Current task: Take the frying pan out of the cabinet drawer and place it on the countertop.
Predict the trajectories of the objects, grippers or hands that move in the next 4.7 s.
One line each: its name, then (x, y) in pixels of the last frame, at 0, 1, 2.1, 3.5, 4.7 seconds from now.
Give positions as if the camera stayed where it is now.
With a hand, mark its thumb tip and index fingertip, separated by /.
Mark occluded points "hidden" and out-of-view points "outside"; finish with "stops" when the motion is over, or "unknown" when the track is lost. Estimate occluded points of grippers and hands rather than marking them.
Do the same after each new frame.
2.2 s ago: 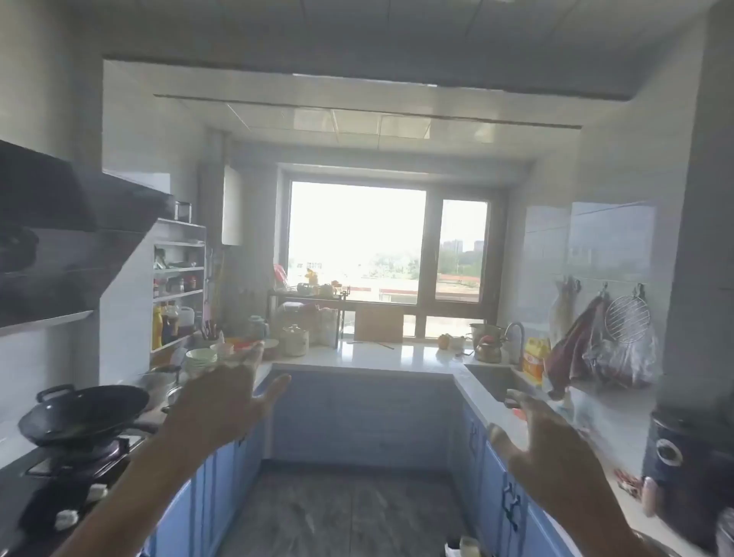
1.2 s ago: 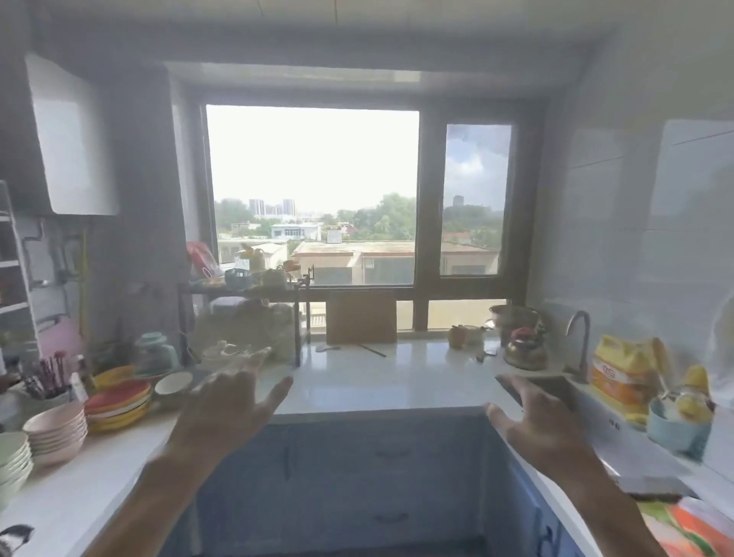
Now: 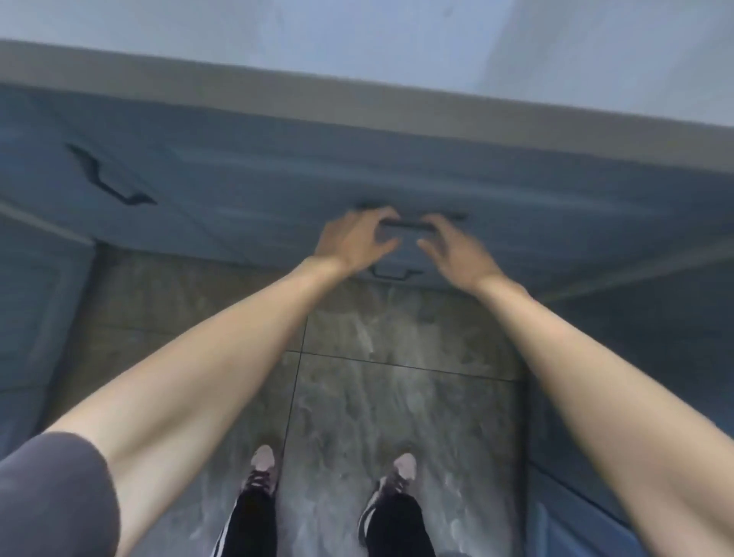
black frying pan: hidden (342, 201) (342, 201) (273, 301) (263, 390)
blue drawer with wire rack: (407, 195) (396, 259) (380, 400) (397, 368) (397, 368)
left hand: (400, 237)/(396, 217) (388, 327)/(394, 323) (366, 520)/(372, 502) (187, 269)/(202, 264) outside
right hand: (419, 240)/(420, 226) (406, 326)/(400, 322) (386, 509)/(384, 518) (411, 414)/(408, 396) outside/(617, 452)

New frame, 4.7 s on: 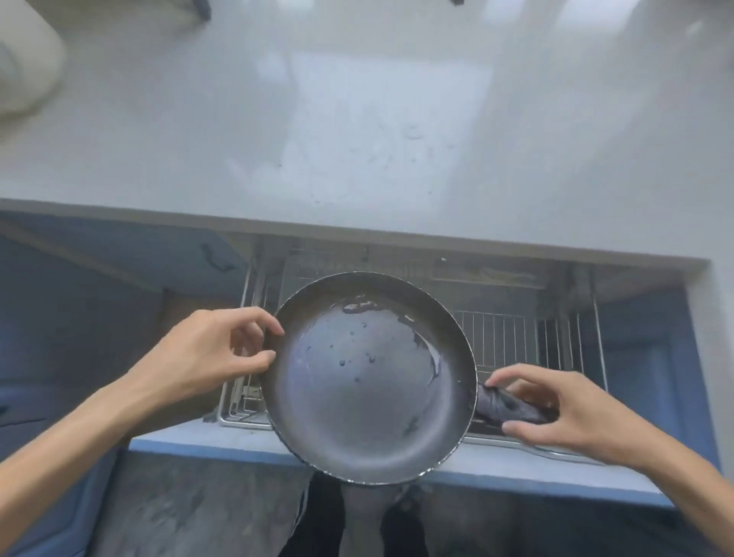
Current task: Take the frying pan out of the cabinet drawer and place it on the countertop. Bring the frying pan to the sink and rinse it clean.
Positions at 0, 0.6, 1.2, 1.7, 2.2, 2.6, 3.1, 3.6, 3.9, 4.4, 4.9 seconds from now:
black frying pan: (369, 378) (376, 147) (394, 142) (375, 151) stops
blue drawer with wire rack: (442, 442) (442, 442) (442, 442) (442, 442) (442, 442) (401, 395) (399, 385) (413, 316) (414, 300) (412, 276) (410, 273)
left hand: (275, 360)/(282, 344) (285, 131)/(297, 118) (313, 120)/(310, 98) (293, 484)/(320, 445) outside (386, 491)/(389, 464) (394, 460)/(394, 455) (407, 368)/(401, 365) (407, 332)/(403, 331) (409, 283)/(405, 286) (408, 282)/(405, 278)
right hand: (501, 437)/(487, 394) (489, 172)/(475, 154) (494, 156)/(485, 135) (509, 493)/(508, 479) outside (413, 486)/(416, 469) (418, 458)/(415, 450) (421, 369)/(417, 365) (423, 334)/(420, 334) (423, 285)/(420, 285) (421, 285)/(419, 280)

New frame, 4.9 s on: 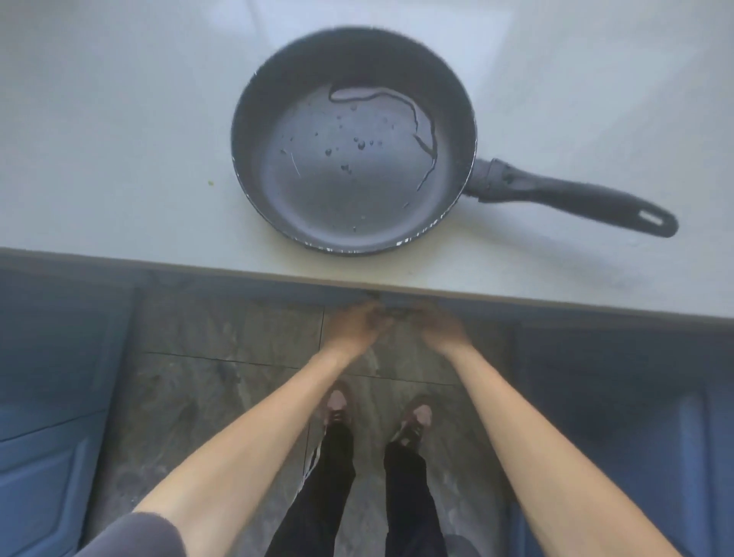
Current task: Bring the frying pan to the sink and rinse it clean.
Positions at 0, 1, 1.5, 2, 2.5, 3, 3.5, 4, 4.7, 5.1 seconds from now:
black frying pan: (354, 141) (364, 186) (658, 197) outside outside outside outside outside outside outside
left hand: (392, 316)/(389, 307) (246, 135)/(267, 109) (716, 41)/outside outside outside outside outside outside outside outside
right hand: (408, 319)/(406, 309) (503, 217)/(503, 180) outside outside outside outside outside outside outside outside

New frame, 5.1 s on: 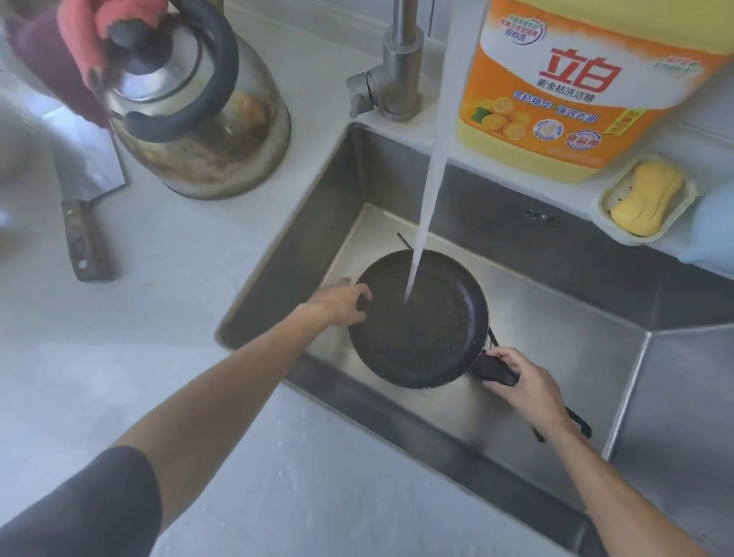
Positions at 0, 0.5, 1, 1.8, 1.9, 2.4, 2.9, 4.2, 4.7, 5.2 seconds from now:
black frying pan: (419, 318) (411, 334) (432, 293) (430, 318) (438, 310) (413, 310) (430, 307) (433, 301) (431, 285) (442, 257)
left hand: (364, 315)/(368, 297) (348, 297)/(357, 289) (354, 320)/(360, 298) (346, 317)/(362, 300) (355, 320)/(369, 299) (338, 283)/(350, 263) (345, 308)/(363, 295) (349, 315)/(369, 277) (335, 286)/(367, 238) (341, 258)/(354, 239)
right hand: (484, 388)/(486, 359) (498, 413)/(493, 376) (553, 339)/(538, 307) (543, 370)/(533, 340) (559, 358)/(546, 329) (500, 393)/(497, 349) (552, 345)/(534, 314) (552, 336)/(540, 311) (514, 369)/(517, 332) (534, 324)/(513, 326)

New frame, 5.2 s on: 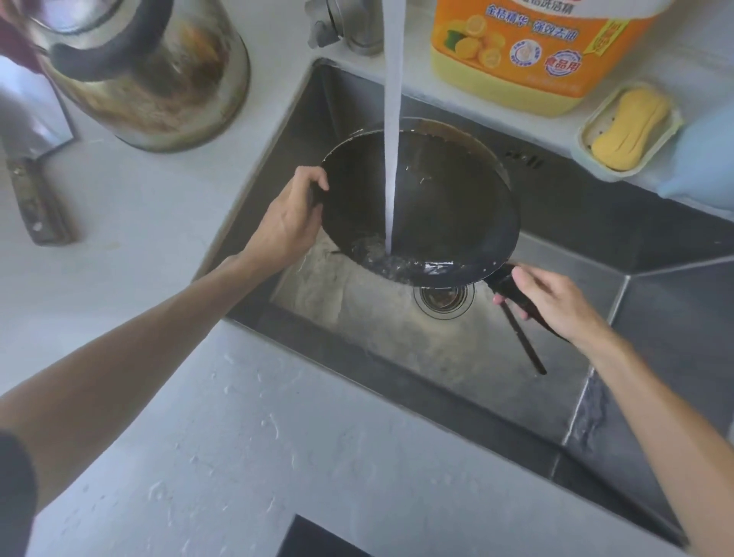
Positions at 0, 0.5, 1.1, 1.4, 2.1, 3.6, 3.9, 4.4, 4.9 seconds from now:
black frying pan: (417, 204) (428, 235) (394, 221) (387, 238) (404, 225) (389, 240) (404, 211) (385, 246) (400, 237)
left hand: (313, 211)/(324, 189) (319, 181)/(348, 194) (339, 158)/(339, 125) (316, 199)/(316, 188) (358, 188)/(350, 134) (305, 230)/(322, 225) (315, 247)/(310, 183) (318, 201)/(326, 216) (319, 262)/(321, 242)
right hand: (511, 268)/(491, 272) (527, 280)/(526, 255) (468, 301)/(472, 264) (486, 277)/(476, 244) (478, 305)/(480, 273) (496, 267)/(487, 229) (504, 271)/(507, 236) (481, 293)/(478, 260) (514, 270)/(510, 221)

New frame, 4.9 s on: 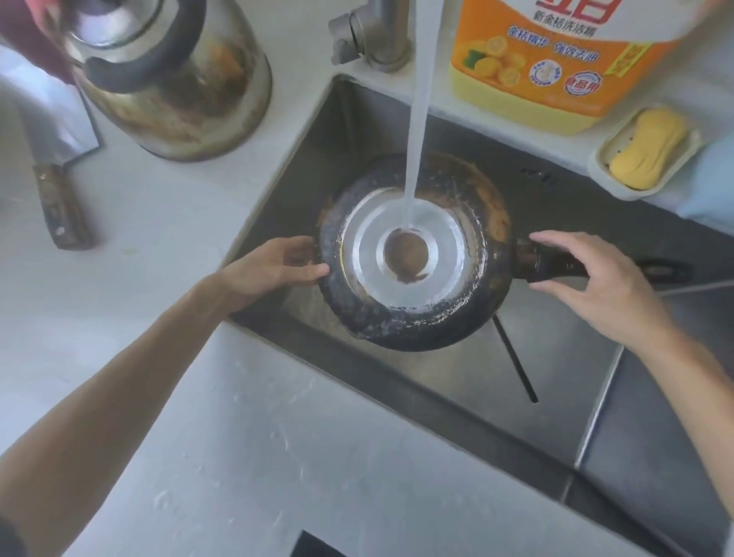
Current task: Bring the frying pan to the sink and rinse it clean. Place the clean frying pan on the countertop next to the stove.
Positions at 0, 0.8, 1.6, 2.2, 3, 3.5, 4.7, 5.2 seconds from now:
black frying pan: (414, 250) (426, 272) (414, 283) (413, 285) (414, 286) (413, 286) (522, 221) hidden
left hand: (333, 272)/(335, 253) (343, 258)/(350, 234) (344, 273)/(363, 247) (360, 189)/(354, 171) (367, 78)/(366, 31) (348, 276)/(365, 259) (370, 210)/(411, 172) unknown
right hand: (529, 286)/(526, 237) (536, 307)/(532, 289) (500, 340)/(494, 317) (495, 344)/(491, 315) (488, 336)/(490, 310) (481, 331)/(484, 307) (671, 321)/(692, 279) unknown

